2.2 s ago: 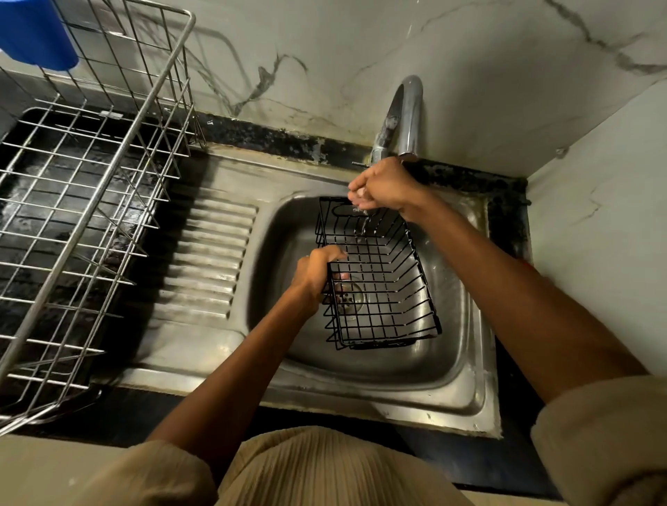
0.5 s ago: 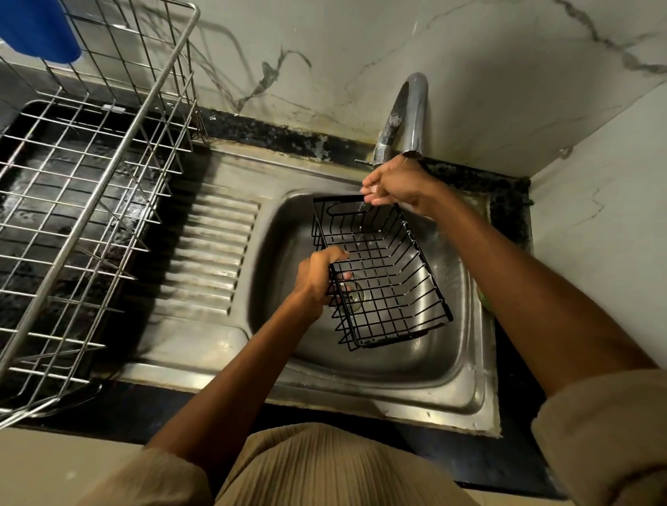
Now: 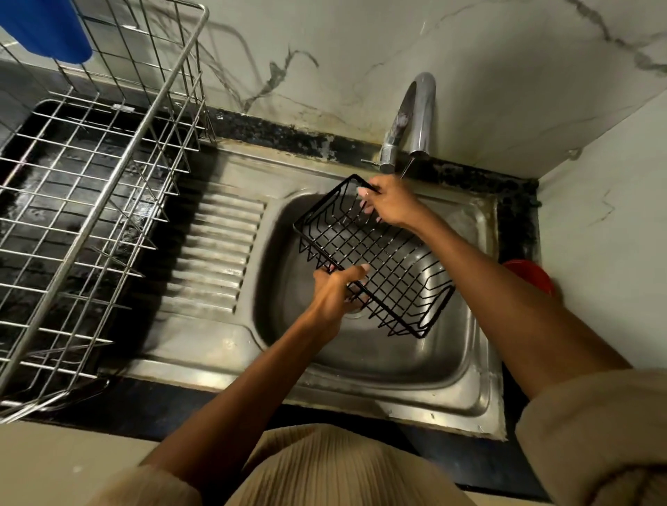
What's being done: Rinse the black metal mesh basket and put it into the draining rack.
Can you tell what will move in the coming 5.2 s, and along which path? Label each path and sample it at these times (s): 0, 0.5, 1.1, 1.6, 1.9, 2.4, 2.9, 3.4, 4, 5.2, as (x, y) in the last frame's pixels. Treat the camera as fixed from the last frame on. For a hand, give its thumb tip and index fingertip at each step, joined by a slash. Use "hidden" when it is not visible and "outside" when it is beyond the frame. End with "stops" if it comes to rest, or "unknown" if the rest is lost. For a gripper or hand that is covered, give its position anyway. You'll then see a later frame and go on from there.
black wire mesh basket: (375, 258) (393, 253) (396, 267) (393, 252) (401, 256) (409, 265) (414, 259) (401, 253) (393, 247) (361, 230)
left hand: (371, 267)/(348, 273) (352, 239)/(350, 249) (345, 277)/(344, 276) (328, 283)/(328, 272) (339, 286)/(349, 275) (357, 280)/(361, 273) (373, 260)/(363, 258) (377, 263)/(359, 242) (382, 257)/(347, 218) (341, 242)/(305, 218)
right hand: (363, 190)/(361, 199) (384, 183)/(375, 192) (377, 196)/(362, 194) (387, 203)/(375, 194) (394, 191)/(393, 180) (404, 209)/(406, 200) (431, 208)/(427, 201) (429, 213)/(428, 202) (430, 212)/(427, 203) (406, 213)/(406, 200)

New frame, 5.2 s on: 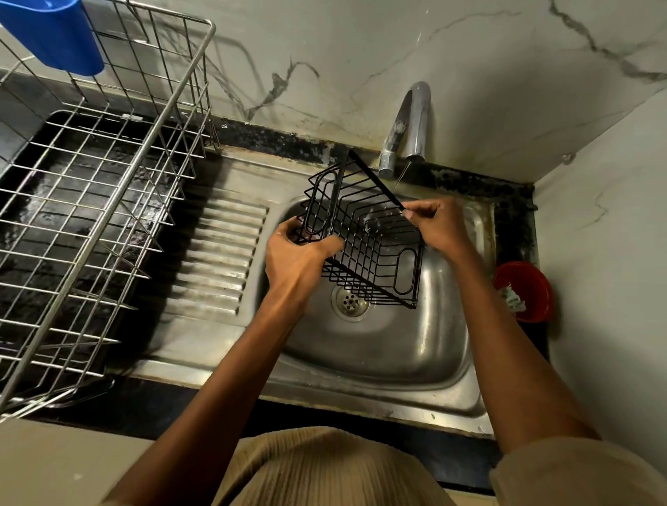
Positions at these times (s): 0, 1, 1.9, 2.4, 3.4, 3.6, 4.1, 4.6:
black wire mesh basket: (361, 232) (362, 251) (364, 261) (357, 256) (396, 259) (386, 247) (392, 237) (394, 248)
left hand: (341, 242)/(306, 220) (331, 266)/(316, 265) (311, 292)/(317, 269) (311, 315)/(310, 280) (360, 257)/(361, 255) (350, 227)/(358, 246) (351, 224)/(370, 238) (357, 234)/(365, 239)
right hand: (404, 215)/(404, 203) (383, 196)/(377, 187) (380, 214)/(365, 215) (386, 214)/(389, 199) (375, 190)/(364, 163) (383, 209)/(373, 171) (361, 238)/(371, 201) (365, 238)/(384, 201)

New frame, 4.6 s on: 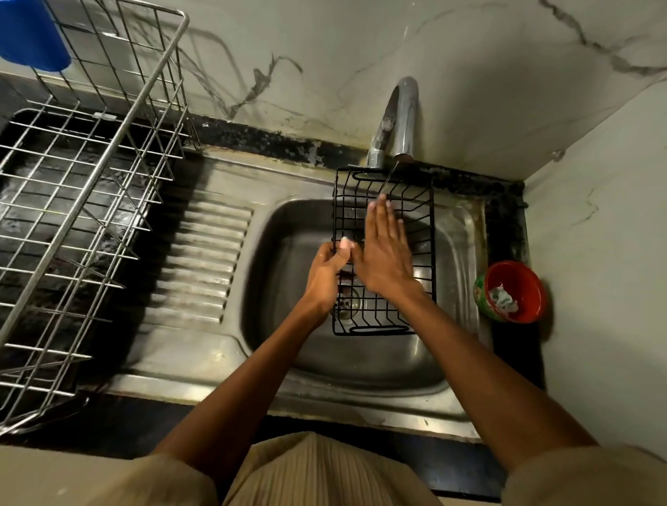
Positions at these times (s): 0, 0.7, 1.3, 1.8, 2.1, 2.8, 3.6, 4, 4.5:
black wire mesh basket: (384, 250) (371, 234) (369, 223) (351, 214) (345, 209) (342, 194) (344, 196) (347, 190) (364, 255)
left hand: (345, 237)/(354, 241) (342, 244)/(345, 240) (339, 241)/(337, 238) (335, 235)/(326, 234) (335, 238)/(322, 234) (337, 236)/(317, 217) (340, 243)/(318, 219) (343, 241)/(320, 216) (347, 283)/(325, 260)
right hand: (354, 241)/(373, 202) (338, 268)/(347, 220) (342, 268)/(354, 223) (360, 256)/(369, 215) (358, 278)/(331, 257) (376, 224)/(362, 203) (370, 257)/(352, 233) (357, 280)/(337, 243) (380, 201)/(378, 196)

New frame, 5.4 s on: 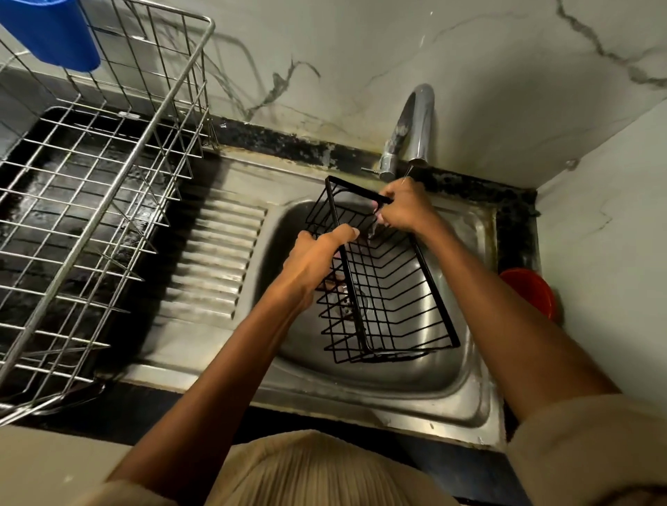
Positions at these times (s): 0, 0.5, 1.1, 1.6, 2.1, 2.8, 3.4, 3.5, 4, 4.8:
black wire mesh basket: (380, 276) (363, 293) (372, 288) (382, 277) (386, 272) (390, 279) (385, 278) (384, 279) (370, 260) (399, 261)
left hand: (357, 223)/(324, 233) (343, 233)/(339, 247) (350, 233)/(362, 261) (347, 220)/(354, 250) (352, 217)/(358, 243) (353, 223)/(376, 243) (343, 233)/(355, 255) (342, 238)/(350, 246) (361, 267)/(320, 249) (367, 233)/(371, 238)
right hand: (380, 216)/(376, 209) (363, 212)/(355, 207) (397, 214)/(372, 222) (403, 217)/(379, 230) (399, 214)/(387, 229) (393, 199)/(371, 194) (401, 203)/(388, 208) (398, 200)/(390, 205) (371, 208)/(376, 183) (368, 222)/(362, 220)

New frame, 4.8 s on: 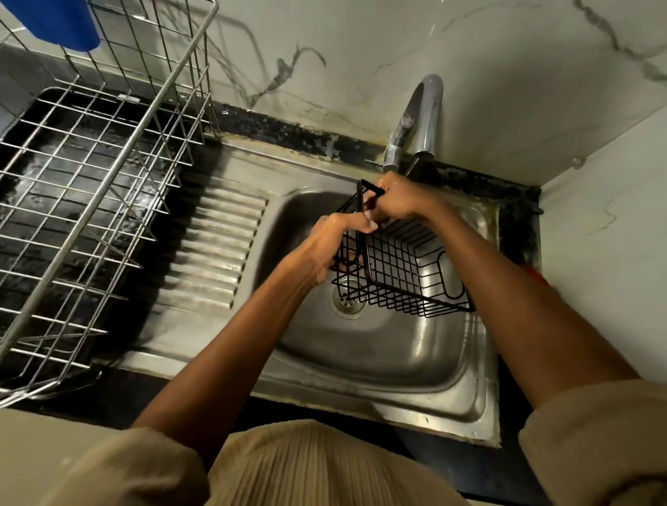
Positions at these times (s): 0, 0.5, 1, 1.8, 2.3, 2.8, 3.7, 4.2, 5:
black wire mesh basket: (401, 256) (409, 262) (404, 259) (414, 264) (388, 254) (381, 256) (362, 258) (366, 272) (408, 272)
left hand: (371, 226)/(374, 231) (360, 229)/(370, 245) (348, 232)/(359, 245) (366, 234)/(369, 244) (344, 237)/(345, 243) (331, 252)/(333, 250) (316, 284)/(323, 279) (275, 257)/(309, 266) (366, 254)/(366, 258)
right hand: (371, 215)/(365, 213) (393, 205)/(362, 204) (407, 180)/(388, 203) (385, 203)/(353, 198) (411, 202)/(385, 202) (414, 188)/(397, 195) (397, 224)/(402, 204) (378, 201)/(381, 203) (385, 200)/(366, 199)

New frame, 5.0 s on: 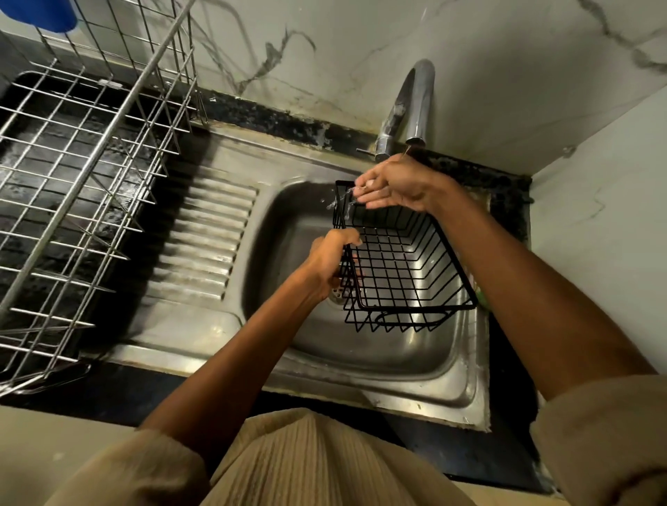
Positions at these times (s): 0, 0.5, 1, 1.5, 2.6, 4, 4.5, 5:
black wire mesh basket: (399, 261) (396, 256) (394, 251) (396, 252) (382, 240) (382, 237) (373, 239) (371, 240)
left hand: (357, 244)/(357, 248) (360, 240)/(350, 242) (365, 240)/(352, 241) (365, 242)/(357, 242) (366, 237)/(334, 230) (363, 232)/(326, 226) (372, 222)/(319, 221) (370, 222)/(317, 221)
right hand: (377, 189)/(357, 188) (388, 200)/(363, 202) (393, 199)/(371, 200) (384, 199)/(362, 203) (385, 204)/(368, 216) (390, 191)/(376, 192) (383, 178)/(370, 178) (383, 183)/(366, 179)

